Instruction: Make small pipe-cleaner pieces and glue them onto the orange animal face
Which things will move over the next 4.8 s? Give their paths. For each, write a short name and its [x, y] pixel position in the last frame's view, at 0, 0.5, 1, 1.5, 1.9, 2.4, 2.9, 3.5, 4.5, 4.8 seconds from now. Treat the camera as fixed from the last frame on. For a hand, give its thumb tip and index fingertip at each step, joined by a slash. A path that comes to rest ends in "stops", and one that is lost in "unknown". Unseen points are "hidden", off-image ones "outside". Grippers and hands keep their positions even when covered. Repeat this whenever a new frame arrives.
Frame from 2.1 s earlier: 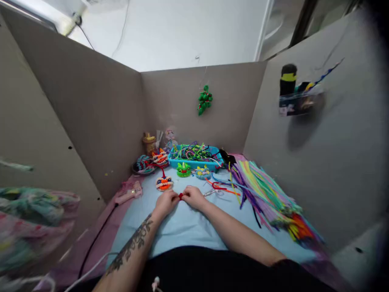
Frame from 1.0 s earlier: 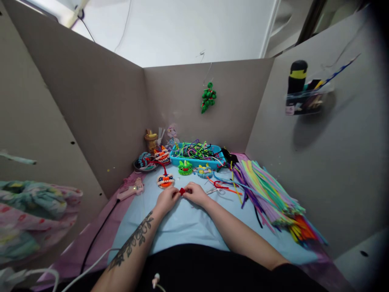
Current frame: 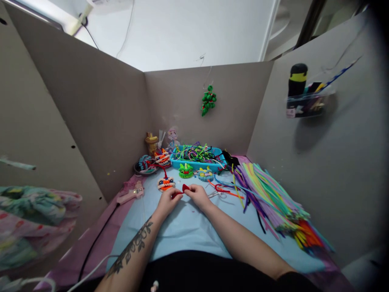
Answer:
small red pipe-cleaner piece: [185, 188] [183, 189] [181, 190] [180, 191] [183, 195] [186, 199] [185, 199] [184, 198] [183, 195] [182, 194]
left hand: [182, 194]/[182, 195] [181, 192]/[180, 191] [179, 191]/[177, 197] [179, 191]/[176, 197] [184, 198]/[185, 202] [184, 199]/[185, 202] [183, 198]/[184, 200] [182, 197]/[184, 199] [181, 194]/[182, 197] [181, 193]/[181, 197]
right hand: [185, 191]/[188, 195] [184, 192]/[186, 196] [182, 194]/[184, 197] [185, 191]/[184, 194] [182, 192]/[180, 193] [188, 191]/[187, 191] [187, 192]/[184, 193] stops

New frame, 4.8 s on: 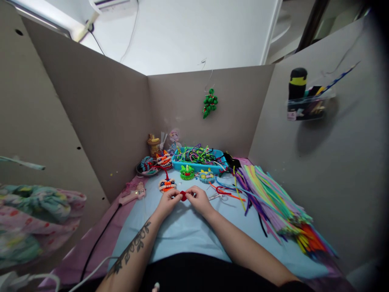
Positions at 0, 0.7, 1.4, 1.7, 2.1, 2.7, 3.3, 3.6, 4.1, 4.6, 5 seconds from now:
left hand: [182, 195]/[182, 198] [182, 196]/[183, 199] [184, 197]/[185, 199] [183, 196]/[183, 201] [182, 193]/[182, 199] [185, 194]/[183, 198] [184, 191]/[185, 196] [184, 194]/[185, 198] [184, 193]/[184, 197] [184, 193]/[183, 189] [182, 191]/[182, 190]

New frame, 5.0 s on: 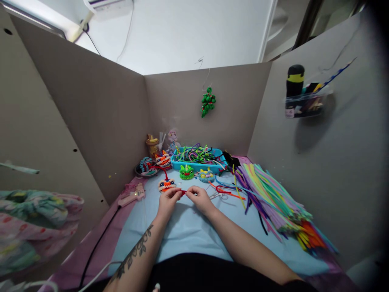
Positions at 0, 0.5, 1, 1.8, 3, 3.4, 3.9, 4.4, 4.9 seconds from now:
left hand: [182, 191]/[182, 190] [182, 192]/[182, 193] [182, 193]/[183, 194] [182, 193]/[181, 198] [185, 198]/[184, 190] stops

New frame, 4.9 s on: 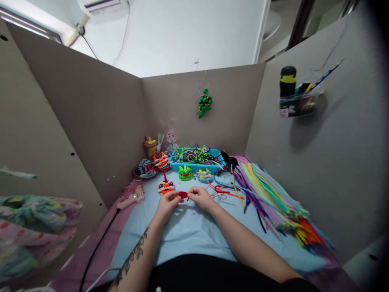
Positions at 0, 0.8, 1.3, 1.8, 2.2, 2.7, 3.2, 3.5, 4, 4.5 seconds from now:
left hand: [182, 197]/[182, 193] [182, 196]/[184, 199] [182, 194]/[183, 199] [184, 195]/[183, 200] [185, 195]/[185, 200] [184, 196]/[184, 199] [185, 196]/[184, 202] [183, 195]/[184, 199] [187, 199]/[183, 193] [186, 199]/[182, 190]

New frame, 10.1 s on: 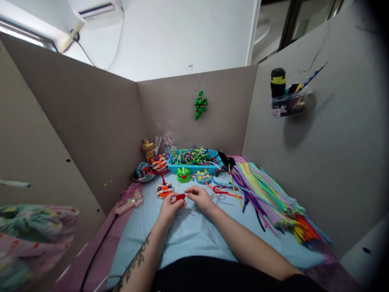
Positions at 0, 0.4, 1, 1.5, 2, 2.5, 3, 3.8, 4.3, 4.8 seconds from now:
small red pipe-cleaner piece: [181, 197] [182, 198] [181, 198] [181, 197] [186, 220] [180, 193] [185, 197] [189, 198] stops
left hand: [184, 199]/[179, 196] [185, 202]/[180, 197] [185, 201]/[180, 197] [181, 200]/[179, 197] [174, 229]/[178, 237] [183, 196]/[177, 193] [189, 201]/[183, 193] [187, 202]/[186, 194] [187, 202]/[190, 202] [188, 200]/[182, 198]
right hand: [186, 195]/[185, 192] [185, 197]/[184, 197] [185, 197]/[184, 196] [186, 198]/[186, 195] [188, 195]/[187, 194] [188, 193]/[187, 192] [188, 193]/[188, 196] [191, 194]/[191, 196] stops

